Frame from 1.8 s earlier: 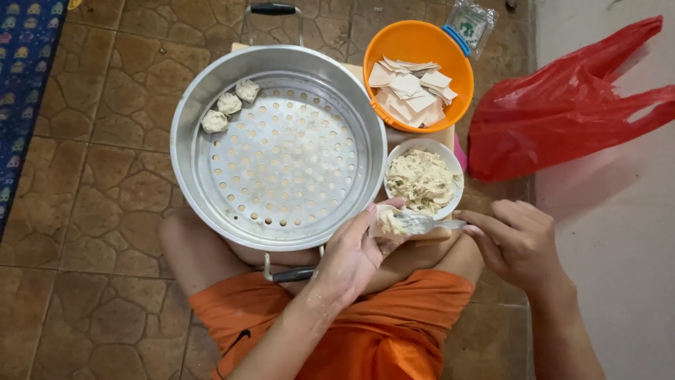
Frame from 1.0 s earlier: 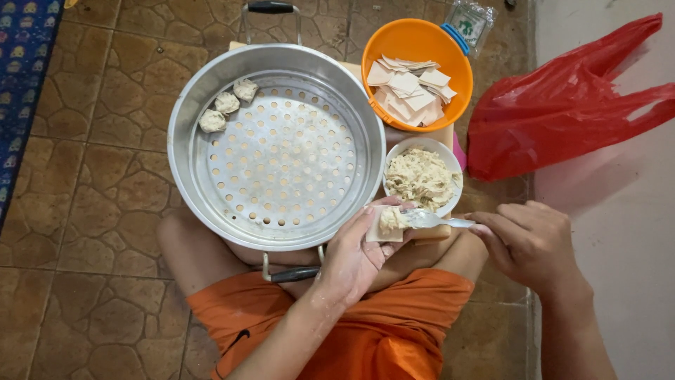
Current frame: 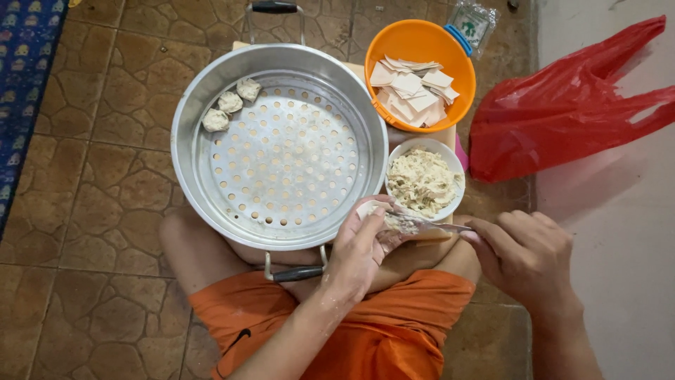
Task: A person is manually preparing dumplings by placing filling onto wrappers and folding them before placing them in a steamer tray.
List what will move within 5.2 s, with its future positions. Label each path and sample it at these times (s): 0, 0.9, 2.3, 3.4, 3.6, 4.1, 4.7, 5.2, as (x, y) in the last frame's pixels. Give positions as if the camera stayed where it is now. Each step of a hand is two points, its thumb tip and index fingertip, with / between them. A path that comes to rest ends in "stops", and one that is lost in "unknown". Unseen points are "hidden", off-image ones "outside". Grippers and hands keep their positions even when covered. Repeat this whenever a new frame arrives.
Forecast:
metal fork: (444, 227) (451, 230) (459, 228) (481, 203) (480, 202) (480, 202) (484, 199) (430, 228)
dumpling wrapper with filling: (374, 213) (385, 231) (380, 228) (355, 219) (355, 219) (362, 223) (362, 223) (370, 226)
left hand: (384, 209)/(391, 201) (382, 195)/(399, 188) (379, 199)/(387, 178) (346, 188)/(364, 174) (346, 189)/(366, 175) (353, 193)/(372, 180) (351, 192)/(373, 177) (362, 193)/(384, 180)
right hand: (464, 231)/(472, 224) (467, 231)/(475, 224) (477, 230)/(487, 226) (501, 206)/(514, 231) (501, 204)/(510, 220) (490, 204)/(491, 203) (497, 202)/(492, 208) (444, 227)/(444, 230)

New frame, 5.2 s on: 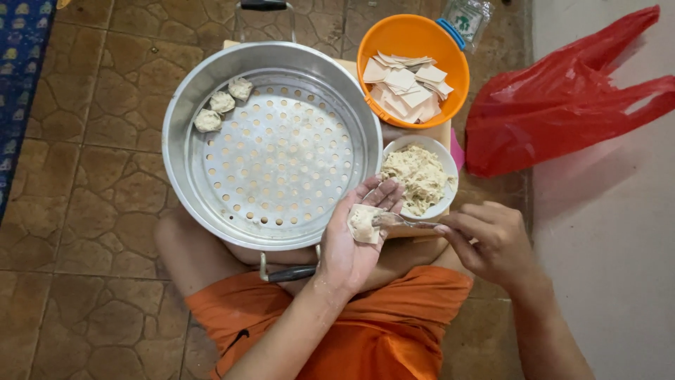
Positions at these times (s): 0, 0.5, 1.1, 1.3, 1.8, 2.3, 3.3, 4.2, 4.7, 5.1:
metal fork: (424, 225) (421, 229) (436, 230) (439, 228) (431, 229) (440, 238) (456, 235) (432, 244) (435, 241) (434, 233)
dumpling wrapper with filling: (365, 224) (368, 227) (371, 230) (372, 237) (366, 232) (362, 228) (362, 226) (360, 236) (361, 226) (352, 224)
left hand: (356, 191)/(378, 177) (366, 201)/(381, 185) (361, 198)/(384, 184) (357, 194)/(395, 179) (365, 205)/(374, 183) (356, 194)/(368, 187) (353, 192)/(367, 177) (356, 208)/(378, 175) (365, 199)/(381, 179) (344, 193)/(368, 174)
right hand: (439, 223)/(438, 226) (441, 228)/(434, 219) (453, 224)/(451, 218) (450, 223)/(448, 217) (450, 220)/(449, 223) (456, 237)/(461, 233) (480, 239)/(476, 225) (454, 243)/(452, 240) (461, 242)/(451, 230) (453, 240)/(451, 221)

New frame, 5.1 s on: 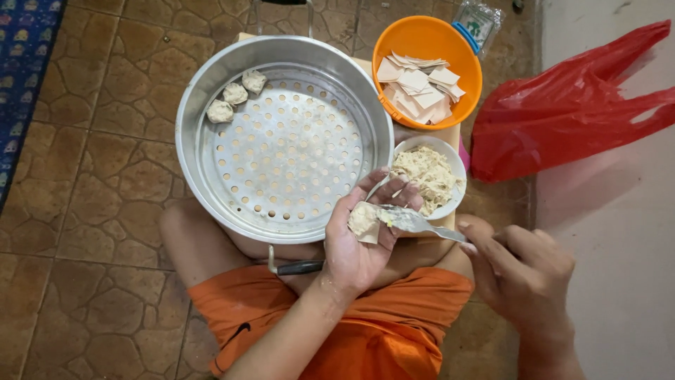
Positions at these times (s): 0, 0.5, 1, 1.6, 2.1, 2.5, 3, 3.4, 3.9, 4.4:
metal fork: (447, 233) (445, 245) (454, 229) (449, 234) (443, 229) (450, 232) (468, 227) (451, 233) (466, 231) (456, 234)
dumpling wrapper with filling: (365, 222) (367, 225) (376, 226) (370, 221) (374, 231) (376, 232) (371, 224) (373, 225) (376, 221) (378, 232)
left hand: (359, 190)/(384, 172) (362, 194)/(385, 175) (380, 204)/(401, 185) (356, 187)/(386, 171) (378, 199)/(391, 178) (379, 205)/(393, 176) (371, 197)/(385, 179) (362, 190)/(387, 179) (365, 193)/(383, 179) (363, 195)/(381, 174)
right hand: (467, 241)/(465, 223) (468, 250)/(465, 235) (480, 228)/(467, 216) (472, 238)/(468, 224) (469, 229)/(461, 218) (475, 235)/(472, 221) (497, 233)/(492, 215) (475, 239)/(475, 222) (487, 240)/(489, 225) (482, 238)/(478, 225)

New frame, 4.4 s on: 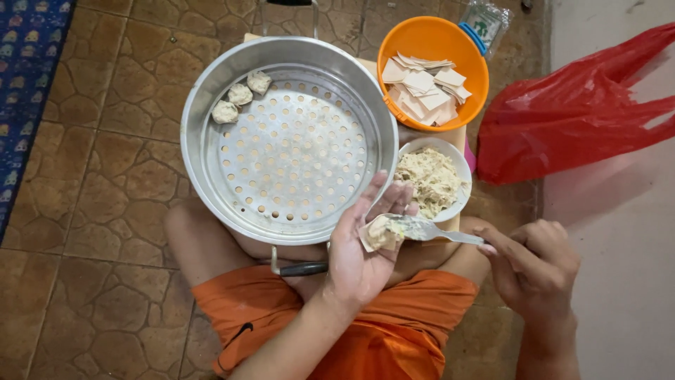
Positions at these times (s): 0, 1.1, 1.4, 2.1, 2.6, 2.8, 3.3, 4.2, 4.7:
metal fork: (459, 236) (487, 208) (486, 198) (477, 196) (487, 198) (457, 217) (428, 220) (458, 229) (454, 227)
dumpling wrapper with filling: (381, 233) (355, 221) (358, 221) (360, 221) (369, 221) (377, 223) (376, 228) (378, 226) (380, 236)
left hand: (365, 197)/(384, 176) (339, 190)/(368, 176) (341, 190)/(371, 176) (346, 191)/(375, 179) (357, 190)/(384, 178) (363, 191)/(394, 179) (366, 195)/(400, 185) (376, 201)/(393, 190) (383, 198)/(402, 176)
right hand: (485, 241)/(482, 227) (530, 239)/(512, 225) (519, 217)/(507, 209) (477, 194)/(482, 196) (497, 197)/(498, 199) (471, 218)/(467, 218) (438, 219)/(435, 215) (487, 223)/(479, 220) (485, 215)/(468, 212)

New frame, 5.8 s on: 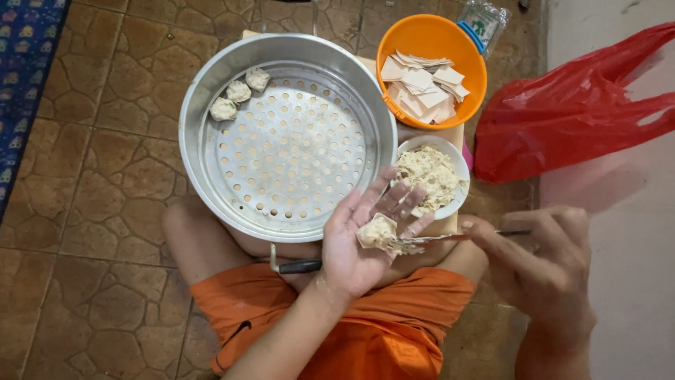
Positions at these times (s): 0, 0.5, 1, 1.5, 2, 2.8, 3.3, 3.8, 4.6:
metal fork: (456, 237) (450, 232) (457, 226) (462, 235) (437, 239) (436, 243) (445, 233) (452, 239) (467, 239)
dumpling wrapper with filling: (378, 233) (368, 228) (375, 230) (366, 225) (360, 226) (358, 224) (365, 224) stops
left hand: (361, 187)/(395, 171) (366, 198)/(370, 176) (361, 184)/(394, 166) (365, 193)/(373, 171) (350, 196)/(359, 173) (350, 193)/(365, 172) (369, 199)/(378, 171) (366, 198)/(375, 171) (368, 192)/(379, 172)
right hand: (486, 229)/(469, 223) (483, 226)/(462, 223) (493, 223)/(476, 221) (493, 236)/(479, 228) (479, 232)/(452, 231) (480, 237)/(453, 232) (470, 225)/(461, 224) (485, 231)/(463, 222) (505, 240)/(484, 230)

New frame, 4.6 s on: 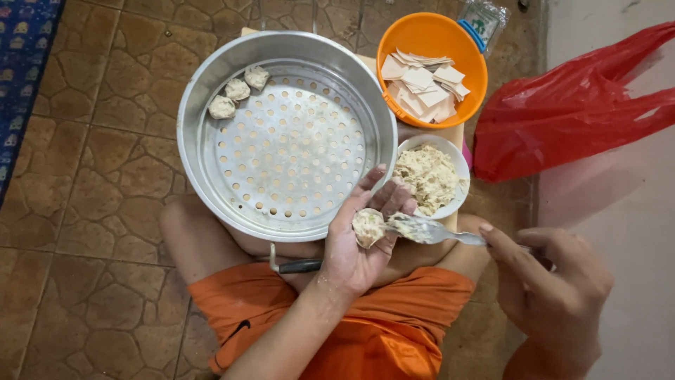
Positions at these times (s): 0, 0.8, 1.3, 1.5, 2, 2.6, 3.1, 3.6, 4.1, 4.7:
metal fork: (468, 239) (474, 234) (474, 227) (506, 198) (472, 196) (474, 196) (434, 221) (427, 220) (452, 224) (441, 221)
dumpling wrapper with filling: (368, 227) (369, 227) (363, 219) (363, 213) (354, 210) (358, 212) (373, 219) (371, 225) stops
left hand: (369, 191)/(380, 171) (373, 203)/(380, 176) (353, 180)/(376, 169) (345, 173)/(376, 160) (334, 173)/(368, 158) (337, 176)/(371, 161) (357, 180)/(390, 168) (361, 184)/(387, 169) (376, 194)/(386, 177) (374, 193)/(397, 174)
right hand: (507, 239)/(485, 229) (508, 232)/(491, 221) (510, 232)/(494, 221) (542, 205)/(538, 214) (492, 196)/(490, 204) (489, 197)/(488, 199) (458, 222)/(450, 223) (440, 220)/(438, 208) (474, 220)/(473, 208) (459, 221)/(454, 208)

